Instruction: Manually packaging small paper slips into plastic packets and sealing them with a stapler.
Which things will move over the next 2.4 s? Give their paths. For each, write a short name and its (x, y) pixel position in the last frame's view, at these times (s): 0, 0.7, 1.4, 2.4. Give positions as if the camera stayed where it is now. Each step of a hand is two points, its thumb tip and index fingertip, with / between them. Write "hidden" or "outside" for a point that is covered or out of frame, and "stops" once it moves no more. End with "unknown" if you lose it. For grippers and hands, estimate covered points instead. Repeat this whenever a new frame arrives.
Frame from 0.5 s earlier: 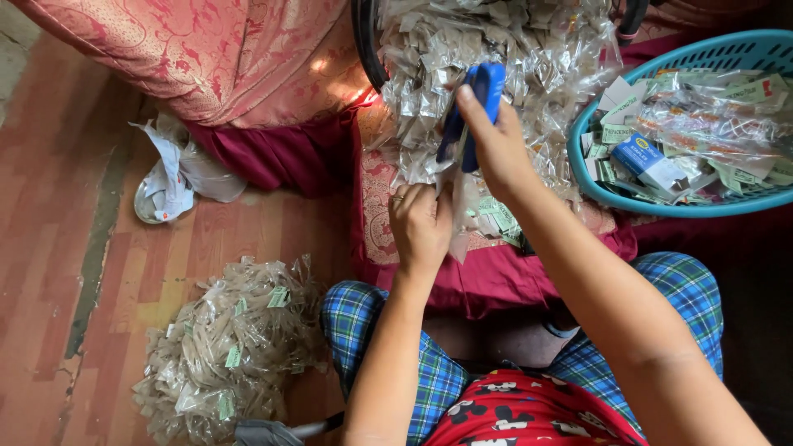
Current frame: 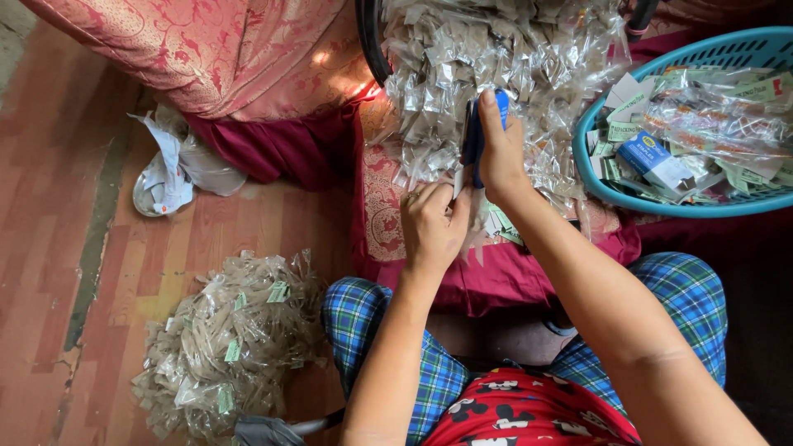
blue stapler: (481, 134) (476, 246) stops
clear plastic packet with paper slip: (461, 190) (430, 189) hidden hidden
clear plastic packet: hidden hidden (575, 74) (452, 236)
left hand: (470, 188)/(456, 210) (427, 192)/(422, 207) (461, 191)/(459, 194) (466, 188)/(448, 191)
right hand: (485, 94)/(473, 137) (476, 196)/(484, 194) (542, 106)/(545, 110) (451, 244)/(452, 241)

